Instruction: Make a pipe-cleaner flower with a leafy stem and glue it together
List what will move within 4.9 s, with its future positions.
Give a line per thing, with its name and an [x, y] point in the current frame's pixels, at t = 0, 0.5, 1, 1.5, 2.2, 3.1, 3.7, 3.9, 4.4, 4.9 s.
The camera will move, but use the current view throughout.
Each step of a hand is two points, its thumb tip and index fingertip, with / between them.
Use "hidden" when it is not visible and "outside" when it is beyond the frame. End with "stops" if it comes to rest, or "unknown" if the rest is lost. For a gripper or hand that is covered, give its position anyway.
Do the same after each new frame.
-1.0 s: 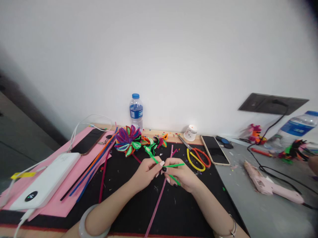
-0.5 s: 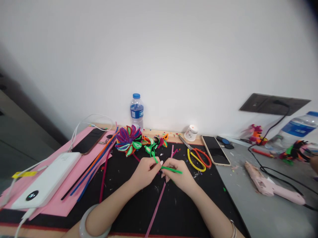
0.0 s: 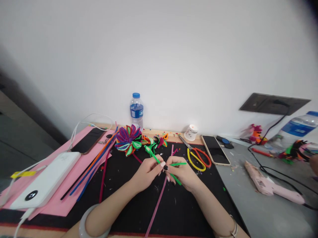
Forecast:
left hand: [164, 163]/[163, 170] [162, 162]/[155, 175] [164, 163]/[162, 171] [163, 161]/[157, 174] [164, 162]/[161, 172] [162, 160]/[157, 170] [161, 159]/[155, 172] [161, 159]/[154, 171] [165, 166]/[163, 175] [161, 159]/[153, 169]
right hand: [165, 167]/[168, 171] [163, 169]/[165, 172] [165, 168]/[167, 171] [163, 168]/[165, 171] [165, 167]/[165, 170] [163, 167]/[165, 172] [163, 166]/[165, 172] [164, 169]/[163, 174] [166, 168]/[168, 173] [164, 169]/[162, 173]

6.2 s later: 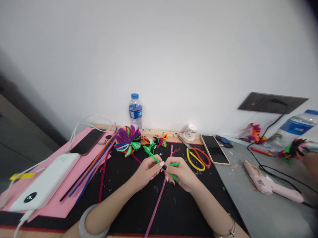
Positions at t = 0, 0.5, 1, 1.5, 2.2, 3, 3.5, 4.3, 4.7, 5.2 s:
green pipe-cleaner stem: [160, 163] [157, 163] [159, 161] [157, 163] [158, 164] [159, 165] [156, 163] [155, 161] [157, 163] [154, 160]
left hand: [164, 163]/[162, 168] [161, 160]/[156, 169] [162, 160]/[160, 166] [160, 161]/[153, 169] [162, 163]/[159, 174] [163, 164]/[162, 173] [160, 161]/[155, 169] [159, 158]/[153, 168] [164, 163]/[160, 171] [159, 158]/[154, 170]
right hand: [165, 167]/[167, 171] [163, 167]/[164, 171] [164, 167]/[166, 170] [165, 170]/[163, 175] [163, 170]/[163, 173] [164, 169]/[164, 173] [163, 171]/[163, 176] stops

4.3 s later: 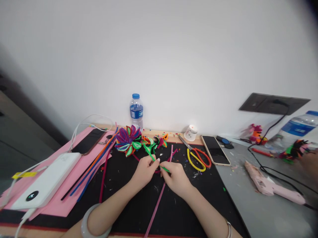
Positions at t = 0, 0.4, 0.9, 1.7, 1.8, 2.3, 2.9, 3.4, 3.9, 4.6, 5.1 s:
left hand: [160, 159]/[153, 168] [165, 164]/[160, 172] [159, 159]/[154, 170] [159, 159]/[153, 170] [159, 159]/[153, 169] [163, 160]/[158, 172] [163, 161]/[159, 170] [159, 159]/[153, 168] [163, 163]/[158, 175] [162, 161]/[158, 173] [158, 159]/[151, 169]

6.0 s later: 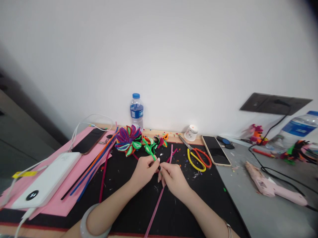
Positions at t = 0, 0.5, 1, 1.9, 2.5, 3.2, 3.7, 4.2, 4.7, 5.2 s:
left hand: [159, 159]/[155, 170] [161, 159]/[156, 173] [163, 160]/[158, 171] [163, 160]/[159, 171] [162, 159]/[156, 171] [163, 161]/[159, 171] [162, 161]/[157, 172] [160, 159]/[152, 168] [159, 159]/[152, 171] [164, 163]/[160, 175]
right hand: [161, 169]/[160, 178] [160, 168]/[157, 176] [160, 168]/[158, 177] [161, 167]/[158, 176] [160, 169]/[155, 175] [165, 166]/[169, 177] [162, 170]/[165, 175] [160, 168]/[161, 170] [162, 167]/[162, 171] [163, 168]/[164, 172]

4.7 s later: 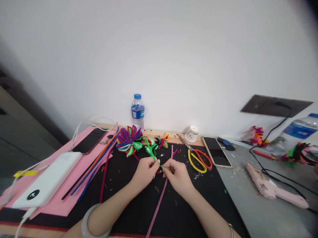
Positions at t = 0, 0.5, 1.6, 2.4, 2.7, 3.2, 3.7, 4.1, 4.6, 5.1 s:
left hand: [160, 160]/[153, 172] [165, 164]/[161, 176] [163, 162]/[157, 177] [162, 161]/[155, 175] [160, 162]/[151, 171] [163, 164]/[159, 176] [161, 161]/[155, 173] [164, 163]/[160, 174] [160, 160]/[155, 171] [163, 162]/[161, 170]

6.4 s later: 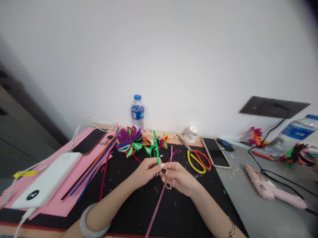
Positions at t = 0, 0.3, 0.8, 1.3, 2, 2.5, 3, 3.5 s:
green pipe-cleaner stem: [158, 153] [156, 153] [154, 152] [154, 153] [153, 152] [151, 153] [152, 155] [166, 169]
left hand: [164, 165]/[160, 173] [161, 162]/[155, 172] [159, 160]/[154, 170] [161, 160]/[154, 170] [161, 159]/[155, 169] [158, 159]/[151, 171] [159, 160]/[154, 171] [164, 183]/[156, 186]
right hand: [164, 171]/[163, 174] [160, 169]/[162, 173] [163, 170]/[159, 172] [163, 169]/[161, 175] [162, 168]/[161, 173] [161, 168]/[160, 173] [161, 167]/[160, 172] [165, 164]/[167, 167]

